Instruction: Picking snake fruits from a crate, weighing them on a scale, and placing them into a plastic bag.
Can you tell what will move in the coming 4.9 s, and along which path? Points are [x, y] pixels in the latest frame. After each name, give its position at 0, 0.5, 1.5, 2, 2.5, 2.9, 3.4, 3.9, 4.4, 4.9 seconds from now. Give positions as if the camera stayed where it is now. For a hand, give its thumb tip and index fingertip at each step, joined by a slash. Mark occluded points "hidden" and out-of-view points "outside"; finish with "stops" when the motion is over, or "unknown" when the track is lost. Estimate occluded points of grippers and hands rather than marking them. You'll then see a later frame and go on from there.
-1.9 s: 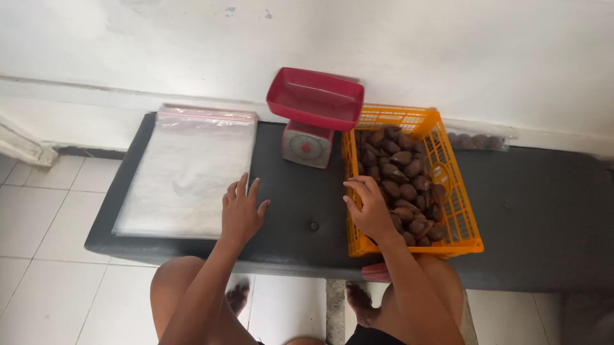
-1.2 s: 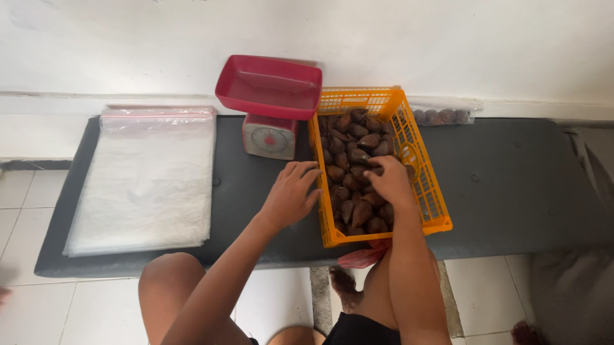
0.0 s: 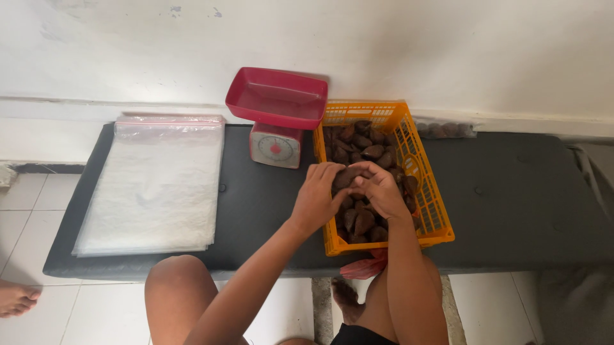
round dark brown snake fruit: [347, 178] [277, 102] [268, 102] stops
pointed brown snake fruit: hidden hidden hidden hidden [351, 184] [346, 180] [325, 184] [293, 99] [282, 93] hidden
left hand: [346, 189]/[344, 168] [280, 115]/[277, 92] [279, 90]/[273, 83] [248, 195]/[250, 191] [259, 215]/[263, 212] [275, 213]/[277, 207] [332, 194]/[325, 171] [305, 108]/[292, 99] [277, 92]/[272, 92] [283, 94]/[277, 94]
right hand: [355, 178]/[350, 167] [351, 170]/[350, 166] [350, 176]/[351, 171] [344, 191]/[344, 180] [341, 186]/[353, 179] [352, 184]/[353, 180] [333, 193]/[335, 183] [350, 177]/[352, 170] [346, 177]/[345, 171] [347, 180]/[345, 173]

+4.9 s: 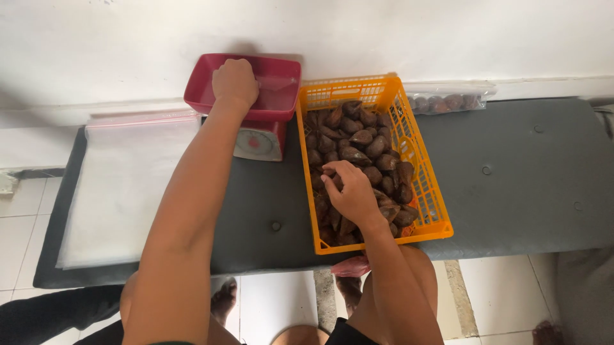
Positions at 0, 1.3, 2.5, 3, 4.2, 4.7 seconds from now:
snake fruit with pale tip: [355, 155] [358, 158] [279, 77] hidden [266, 93] [266, 93]
left hand: [253, 80]/[246, 81] [347, 157]/[351, 146] [285, 86]/[273, 76] [262, 85]/[255, 86] [357, 146]/[371, 132] [369, 151]/[372, 131]
right hand: [324, 177]/[323, 169] [379, 173]/[383, 165] [372, 170]/[377, 165] [372, 170]/[378, 165] [378, 182]/[386, 174] [375, 171]/[384, 159]

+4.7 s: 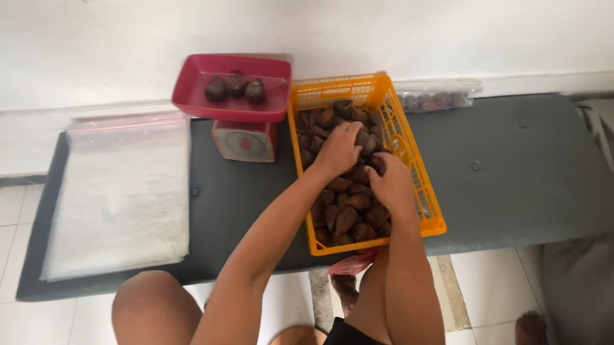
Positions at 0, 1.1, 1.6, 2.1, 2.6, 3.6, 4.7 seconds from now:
elongated brown snake fruit: [377, 165] [292, 117] [239, 98] [232, 101] stops
plump brown snake fruit: hidden hidden hidden hidden hidden [324, 165] [289, 214]
left hand: [360, 148]/[362, 127] [202, 194]/[206, 188] [197, 188]/[203, 183] [196, 187]/[202, 184] [178, 186]/[188, 183] [195, 207]/[209, 192] [278, 232]/[268, 202]
right hand: [367, 167]/[375, 155] [285, 128]/[289, 102] [245, 101]/[249, 89] [253, 87]/[253, 82] [374, 155]/[379, 147] [321, 176]/[326, 151] [301, 197]/[285, 200]

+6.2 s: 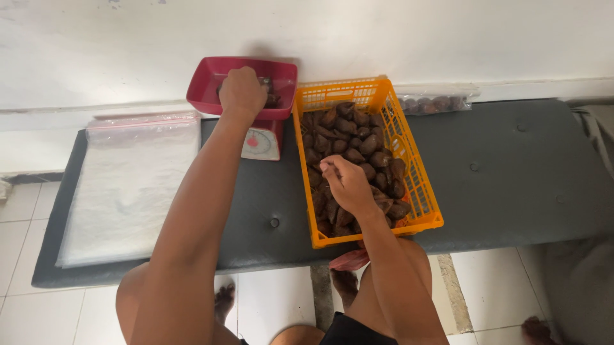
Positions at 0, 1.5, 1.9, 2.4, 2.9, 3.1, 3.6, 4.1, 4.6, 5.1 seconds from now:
clear zip bag with red seal: [132, 188] [132, 188] [110, 193] [69, 215] [158, 187] [162, 188] [161, 189] [165, 189] stops
left hand: [264, 88]/[251, 88] [174, 248]/[174, 245] [78, 231]/[81, 219] outside [157, 116]/[142, 91] [187, 175]/[179, 156] [225, 253]/[211, 219] [217, 254]/[211, 242] [206, 255]/[203, 251] [210, 251]/[208, 249]
right hand: [323, 164]/[320, 164] [325, 171]/[327, 164] [308, 165]/[309, 160] [187, 252]/[185, 240] [222, 212]/[219, 216] [216, 211]/[217, 212] [225, 223]/[238, 201] [243, 241]/[241, 218] stops

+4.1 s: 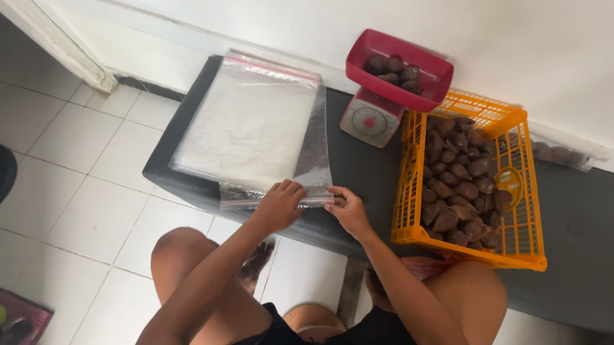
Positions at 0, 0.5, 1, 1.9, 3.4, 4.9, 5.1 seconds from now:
clear zip bag with red seal: [275, 134] [273, 132] [274, 133] [273, 133] [281, 123] [283, 133] [284, 133]
left hand: [304, 210]/[303, 197] [290, 207]/[289, 202] [294, 205]/[293, 202] [295, 201]/[299, 198] [240, 179]/[230, 176] [246, 176]/[239, 175] [249, 180]/[245, 176]
right hand: [325, 208]/[330, 187] [322, 206]/[329, 185] [323, 205]/[330, 187] [320, 197]/[323, 191] [343, 186]/[347, 183] [345, 181]/[349, 176] [347, 180]/[351, 174]

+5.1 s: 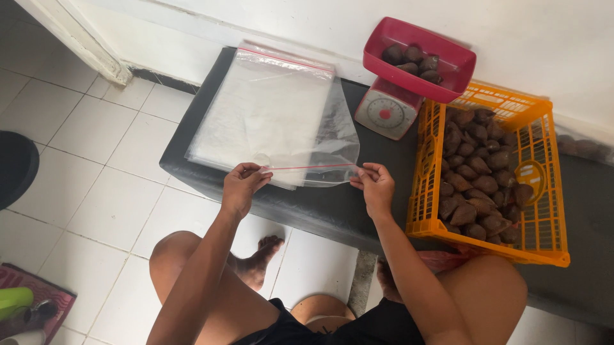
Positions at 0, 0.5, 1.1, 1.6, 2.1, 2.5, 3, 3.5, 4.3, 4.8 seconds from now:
clear zip bag with red seal: [297, 125] [305, 145] [303, 132] [307, 131] [308, 130] [308, 130] [310, 133] [312, 142] [309, 136] [307, 134]
left hand: [263, 172]/[259, 168] [249, 168]/[246, 163] [258, 173]/[252, 162] [253, 163]/[250, 153] [257, 175]/[253, 172] [260, 175]/[254, 172] [265, 173]/[257, 168] [263, 185]/[255, 166] [261, 171]/[252, 160] [246, 161]/[236, 151]
right hand: [361, 172]/[365, 166] [366, 172]/[372, 163] [365, 171]/[372, 157] [374, 166]/[371, 160] [366, 173]/[366, 172] [362, 175]/[362, 172] [365, 170]/[371, 156] [371, 183]/[373, 162] [365, 176]/[363, 166] [368, 170]/[367, 165]

